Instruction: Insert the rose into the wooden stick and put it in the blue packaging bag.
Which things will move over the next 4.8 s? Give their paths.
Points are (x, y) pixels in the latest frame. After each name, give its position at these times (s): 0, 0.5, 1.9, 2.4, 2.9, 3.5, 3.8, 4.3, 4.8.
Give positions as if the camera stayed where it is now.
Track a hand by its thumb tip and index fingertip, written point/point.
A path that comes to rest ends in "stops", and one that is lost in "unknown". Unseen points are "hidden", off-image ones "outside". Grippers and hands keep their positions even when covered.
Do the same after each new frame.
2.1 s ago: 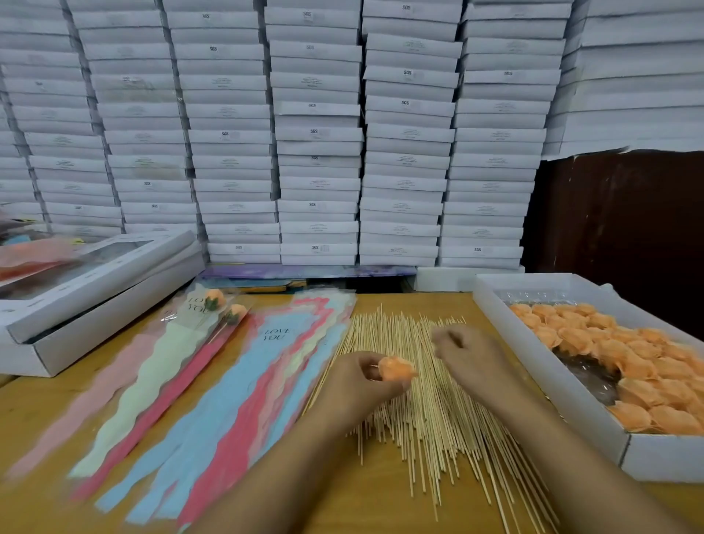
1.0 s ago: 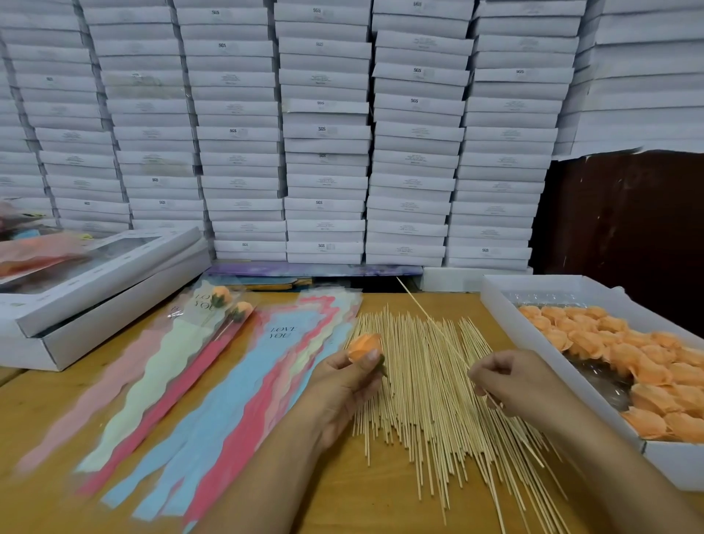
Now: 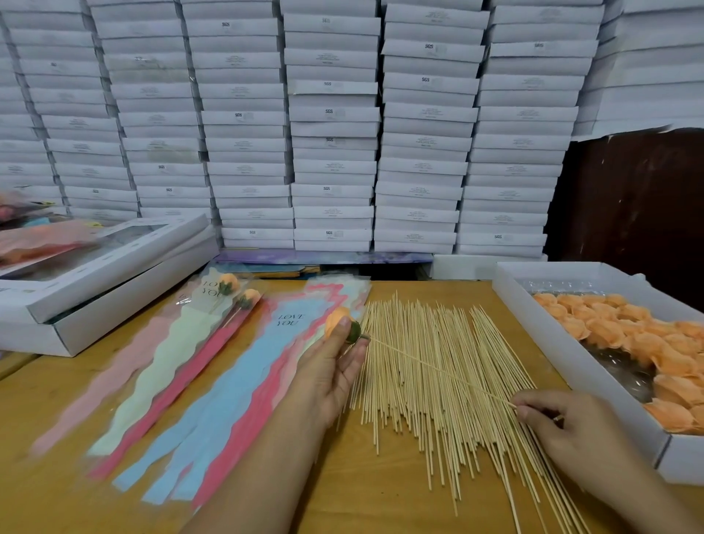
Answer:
orange rose head: (341, 324) (342, 325) (344, 328) (340, 327) (342, 328) (347, 330) (347, 329) (352, 317) (420, 217)
thin wooden stick: (482, 391) (483, 394) (479, 396) (479, 396) (480, 395) (482, 396) (480, 396) (477, 393) (513, 355)
left hand: (353, 324)/(357, 330) (353, 324)/(356, 331) (354, 326)/(358, 334) (351, 325)/(356, 334) (354, 327)/(356, 333) (359, 329)/(352, 329) (360, 329)/(347, 327) (356, 316)/(346, 321) (322, 314)/(324, 303)
right hand: (512, 411)/(500, 408) (513, 412)/(499, 408) (504, 417)/(502, 419) (509, 416)/(497, 411) (510, 414)/(498, 409) (503, 416)/(505, 424) (505, 413)/(504, 424) (501, 407)/(502, 435) (519, 366)/(503, 362)

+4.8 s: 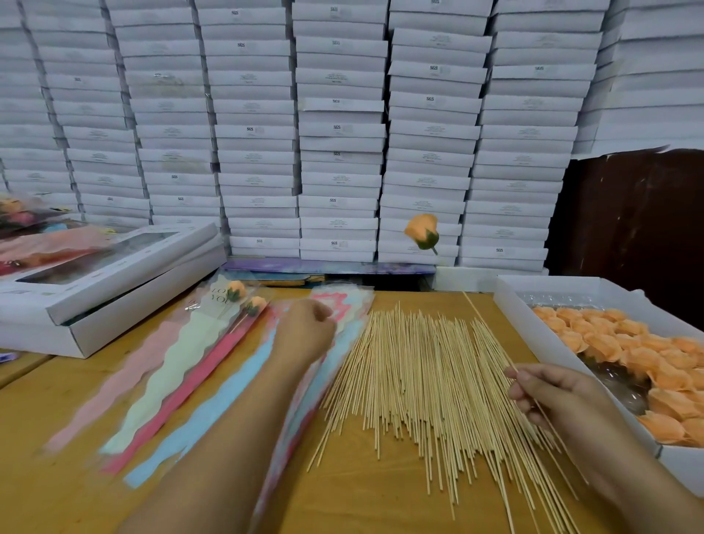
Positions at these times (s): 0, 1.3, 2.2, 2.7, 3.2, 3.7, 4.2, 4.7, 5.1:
orange rose head: (422, 231) (437, 223) (432, 228) (389, 172) (370, 181) (365, 194) (399, 150) (490, 31) (441, 120)
thin wooden stick: (510, 366) (513, 364) (511, 367) (459, 343) (424, 353) (425, 353) (437, 318) (465, 197) (430, 251)
blue LOVE YOU packaging bag: (262, 372) (278, 419) (301, 430) (311, 417) (377, 466) (370, 487) (356, 487) (357, 503) (367, 506)
left hand: (327, 322)/(329, 312) (323, 364)/(288, 371) (306, 371)/(304, 376) (355, 344)/(350, 329) (394, 347)/(394, 349) (386, 354)/(401, 363) (408, 381)/(393, 351) (414, 394)/(399, 357) (412, 390)/(400, 365)
right hand: (516, 376)/(501, 372) (514, 376)/(501, 372) (515, 384)/(500, 381) (457, 349)/(438, 343) (417, 343)/(402, 343) (423, 356)/(410, 355) (436, 338)/(423, 335) (451, 245)/(442, 242) (418, 294)/(412, 290)

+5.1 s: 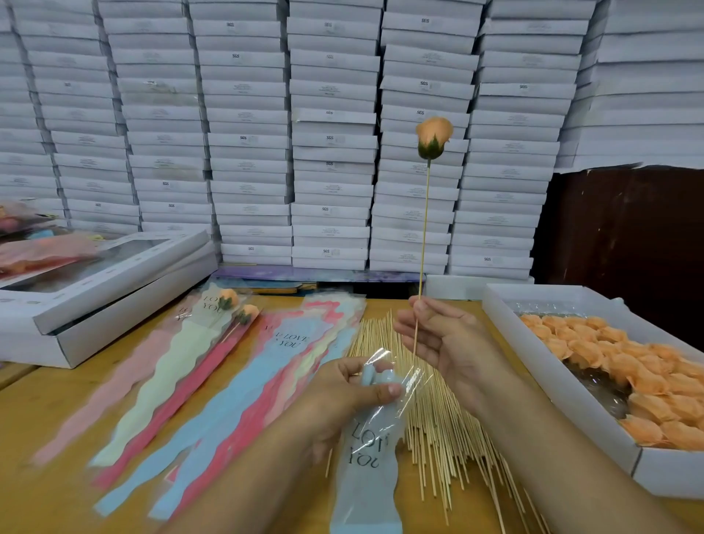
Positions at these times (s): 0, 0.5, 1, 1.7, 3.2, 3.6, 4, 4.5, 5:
orange rose head: (433, 138) (454, 173) (456, 207) (427, 254) (419, 329) (401, 363) (399, 369) (401, 378) (399, 412)
thin wooden stick: (422, 262) (422, 287) (420, 335) (401, 400) (379, 450) (385, 475) (384, 478) (391, 483) (381, 508)
blue LOVE YOU packaging bag: (366, 512) (369, 510) (376, 515) (363, 516) (359, 517) (371, 518) (373, 517) (383, 514) (372, 519)
left hand: (406, 398)/(394, 373) (403, 387)/(397, 382) (415, 409)/(406, 391) (412, 407)/(405, 396) (409, 401)/(402, 388) (414, 406)/(404, 393) (417, 392)/(410, 377) (394, 358)/(396, 376) (379, 341)/(401, 359)
right hand: (411, 303)/(406, 299) (400, 328)/(401, 318) (429, 281)/(420, 268) (429, 299)/(406, 297) (433, 310)/(430, 300) (404, 349)/(399, 338) (410, 339)/(391, 353) (396, 356)/(386, 349) (410, 345)/(393, 349)

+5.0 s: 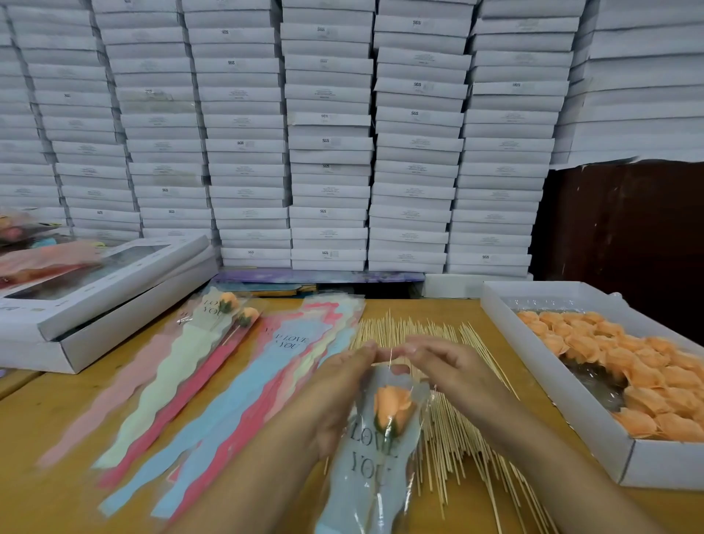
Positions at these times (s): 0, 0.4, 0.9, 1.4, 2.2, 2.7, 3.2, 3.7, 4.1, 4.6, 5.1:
orange rose head: (393, 408) (383, 383) (416, 340) (412, 324) (426, 308) (315, 248) (241, 304) stops
thin wooden stick: (374, 501) (397, 485) (404, 448) (402, 426) (407, 402) (270, 343) (182, 375) (173, 376) stops
blue LOVE YOU packaging bag: (365, 512) (391, 496) (401, 442) (395, 420) (402, 402) (266, 342) (176, 373) (163, 377) stops
left hand: (374, 340)/(396, 357) (352, 327)/(378, 337) (411, 459)/(410, 453) (413, 474)/(414, 462) (405, 474)/(411, 469) (269, 364)/(270, 379) (164, 393)/(150, 369) (300, 346)/(289, 324) (406, 379)/(393, 354) (405, 393)/(396, 374) (401, 389)/(397, 375)
right hand: (403, 343)/(387, 347) (382, 427)/(377, 422) (405, 373)/(404, 378) (397, 390)/(392, 390) (415, 386)/(403, 382) (427, 376)/(412, 379) (429, 376)/(414, 374) (432, 375)/(417, 371) (432, 375)/(418, 370) (458, 360)/(449, 348) (596, 381)/(593, 368)

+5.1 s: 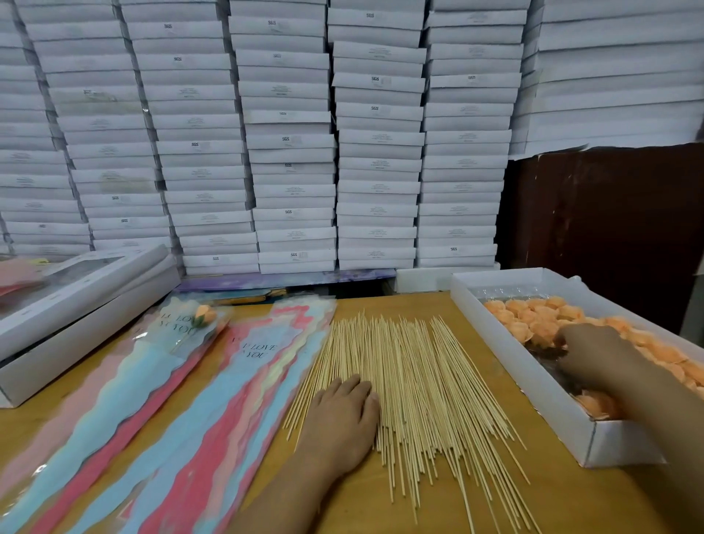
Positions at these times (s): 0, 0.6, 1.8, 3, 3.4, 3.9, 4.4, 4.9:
orange rose head: hidden hidden (328, 357) (319, 348) (304, 338) (279, 333) (264, 333) (241, 330)
thin wooden stick: hidden hidden hidden (428, 382) (423, 378) (437, 360) (469, 316) (421, 366)
left hand: (372, 391)/(369, 376) (373, 391)/(369, 375) (364, 375)/(351, 370) (351, 369)/(341, 365) (340, 358)/(342, 360) (326, 354)/(336, 355) (318, 350)/(326, 348) (297, 341)/(308, 341)
right hand: (560, 365)/(557, 352) (580, 335)/(571, 336) (401, 381)/(403, 363) (414, 372)/(407, 363) (408, 341)/(395, 332) (416, 342)/(406, 318) (463, 313)/(459, 291) (414, 368)/(392, 358)

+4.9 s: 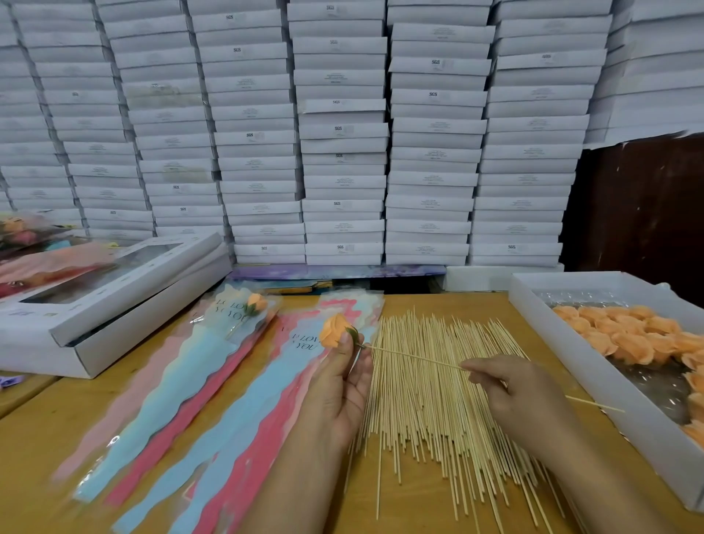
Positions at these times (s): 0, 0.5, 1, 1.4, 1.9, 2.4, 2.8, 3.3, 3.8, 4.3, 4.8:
orange rose head: (338, 333) (338, 333) (337, 333) (338, 334) (338, 335) (338, 335) (339, 336) (341, 337) (341, 336) (369, 282) (424, 218)
thin wooden stick: (487, 374) (489, 376) (489, 376) (487, 377) (489, 378) (487, 380) (489, 390) (490, 388) (487, 396) (489, 368) (511, 355)
left hand: (355, 338)/(364, 338) (354, 339)/(363, 340) (354, 339)/(363, 339) (356, 341)/(364, 339) (354, 341)/(363, 339) (355, 341)/(364, 340) (358, 343)/(365, 341) (359, 344)/(368, 343) (358, 344)/(367, 342) (377, 339)/(381, 340) (279, 359)/(265, 373)
right hand: (478, 376)/(454, 363) (476, 376)/(454, 366) (478, 379)/(454, 365) (476, 379)/(452, 365) (478, 378)/(454, 364) (473, 377)/(452, 365) (457, 384)/(456, 384) (455, 380)/(451, 383) (454, 384)/(449, 397) (473, 359)/(466, 379) (500, 338)/(488, 331)

